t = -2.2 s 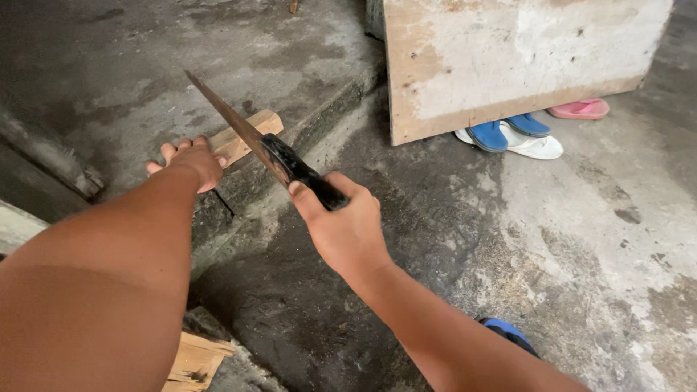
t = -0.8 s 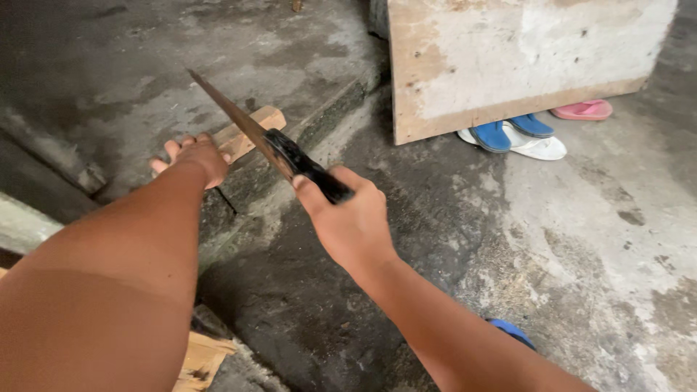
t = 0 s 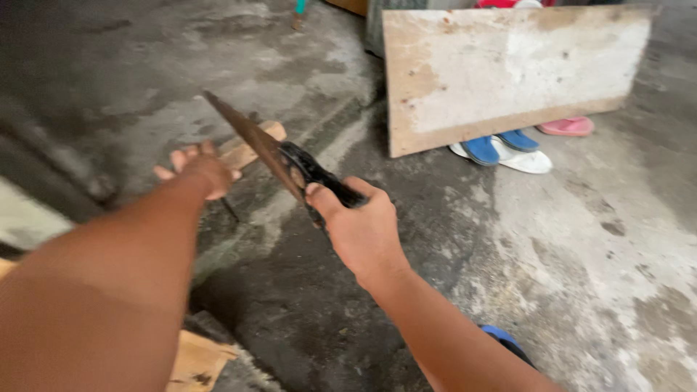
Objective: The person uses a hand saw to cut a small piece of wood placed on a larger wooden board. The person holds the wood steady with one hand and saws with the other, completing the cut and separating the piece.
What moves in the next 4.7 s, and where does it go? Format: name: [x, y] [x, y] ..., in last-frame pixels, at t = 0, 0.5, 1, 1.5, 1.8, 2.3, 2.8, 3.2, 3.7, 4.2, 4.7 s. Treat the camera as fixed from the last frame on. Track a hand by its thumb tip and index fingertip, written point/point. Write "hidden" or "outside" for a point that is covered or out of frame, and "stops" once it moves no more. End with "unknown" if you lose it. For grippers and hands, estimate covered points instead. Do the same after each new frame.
rusty hand saw with black handle: [283, 163] [264, 155] [252, 172] [228, 174] [204, 206] [301, 218] [318, 207] [282, 167] [277, 133] [270, 134] [270, 135]
left hand: [235, 173]/[204, 139] [237, 162]/[232, 156] [250, 190]/[252, 191] [193, 257]/[199, 257] [196, 252]/[203, 247] [243, 231]/[248, 221] [220, 216]/[231, 208] [239, 208]/[240, 203] [219, 176]/[208, 164] [239, 166]/[211, 145] [235, 160]/[211, 145]
right hand: [316, 189]/[328, 202] [293, 178]/[307, 192] [285, 174]/[298, 195] [263, 165]/[280, 197] [236, 200]/[255, 225] [350, 230]/[350, 245] [363, 220]/[364, 228] [316, 168]/[323, 189] [313, 145]/[319, 164] [302, 153]/[308, 172] [304, 169]/[313, 191]

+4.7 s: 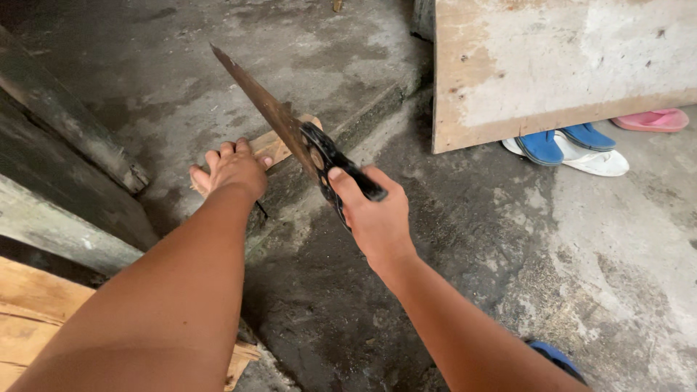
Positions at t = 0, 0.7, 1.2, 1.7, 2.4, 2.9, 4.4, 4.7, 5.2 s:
rusty hand saw with black handle: [298, 135] [295, 136] [299, 145] [304, 148] [303, 143] [313, 153] [296, 141] stops
left hand: [266, 160]/[243, 143] [263, 163]/[237, 150] [263, 165]/[239, 151] [262, 165]/[241, 150] [254, 167]/[234, 150] [253, 167]/[233, 149] [258, 170]/[245, 142] [254, 171]/[242, 145] [267, 163]/[247, 141]
right hand: [333, 173]/[342, 198] [327, 161]/[334, 183] [322, 172]/[336, 197] [330, 183]/[341, 208] [334, 162]/[343, 181] [343, 179]/[352, 203] [324, 173]/[331, 195] [326, 147]/[351, 157] [328, 154]/[337, 168]

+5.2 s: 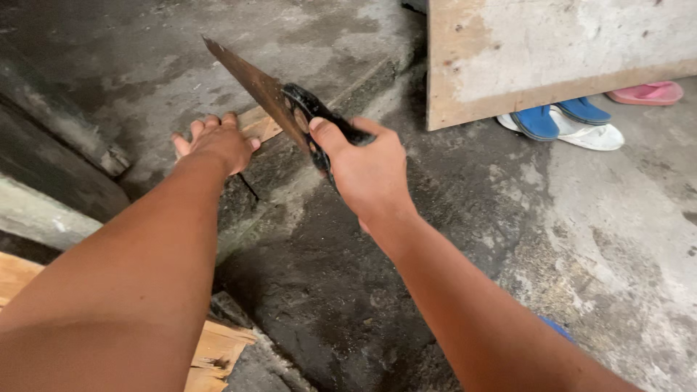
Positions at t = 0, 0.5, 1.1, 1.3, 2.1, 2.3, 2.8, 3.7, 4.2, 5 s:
rusty hand saw with black handle: [285, 107] [291, 117] [296, 118] [292, 115] [285, 112] [295, 130] [305, 129] [289, 104] [288, 129] [278, 101]
right hand: [318, 124]/[328, 141] [326, 137]/[331, 157] [334, 148]/[338, 174] [328, 134]/[333, 158] [319, 134]/[327, 160] [331, 164]/[338, 189] [345, 167]/[355, 197] [327, 134]/[333, 159] [317, 174]/[325, 194] [307, 119]/[318, 142]

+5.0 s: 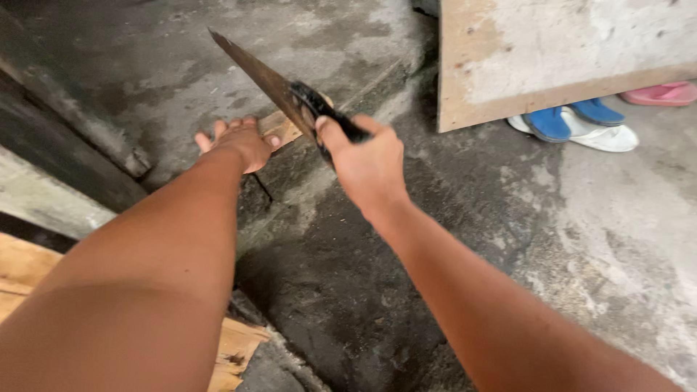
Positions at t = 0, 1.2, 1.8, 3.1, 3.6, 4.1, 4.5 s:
rusty hand saw with black handle: [292, 100] [309, 121] [303, 108] [311, 124] stops
right hand: [320, 118]/[330, 141] [346, 152]/[357, 181] [332, 131]/[346, 156] [345, 148]/[353, 174] [348, 143]/[359, 168] [346, 129]/[351, 147] [345, 140]/[352, 160]

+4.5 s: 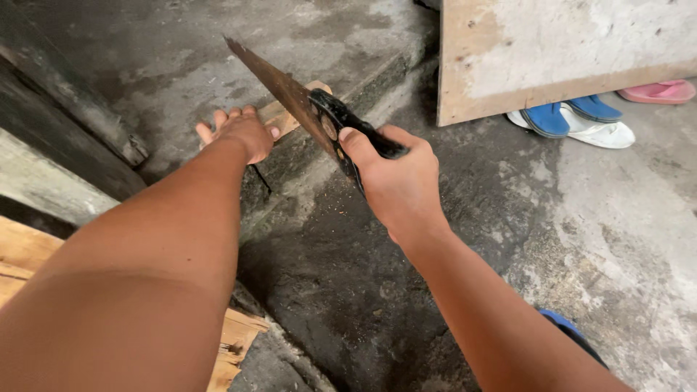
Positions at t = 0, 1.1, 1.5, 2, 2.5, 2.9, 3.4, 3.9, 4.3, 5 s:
rusty hand saw with black handle: [311, 111] [309, 107] [303, 105] [305, 108] [307, 108] [285, 95] [293, 98] [289, 98] [282, 99] [299, 103]
right hand: [344, 131]/[351, 152] [343, 127]/[353, 153] [333, 126]/[340, 149] [346, 126]/[352, 149] [345, 119]/[355, 140] [315, 116]/[328, 136] [328, 108]/[362, 110] [320, 102]/[362, 101] [313, 113]/[323, 132] [338, 112]/[360, 117]

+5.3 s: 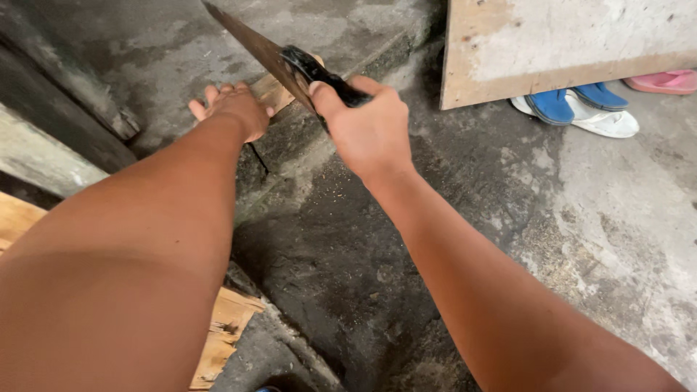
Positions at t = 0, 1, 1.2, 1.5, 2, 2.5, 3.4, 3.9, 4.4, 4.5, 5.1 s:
rusty hand saw with black handle: [283, 65] [287, 70] [291, 71] [300, 79] [287, 66] [297, 81] [283, 69] [285, 69] [289, 74] [297, 81] [296, 73]
right hand: [315, 86]/[334, 100] [324, 98]/[338, 116] [333, 98]/[342, 120] [341, 99]/[368, 111] [324, 90]/[340, 115] [346, 99]/[355, 121] [315, 89]/[326, 110] [323, 92]/[334, 113] [330, 97]/[338, 120] [338, 111]/[344, 137] [337, 99]/[343, 130]

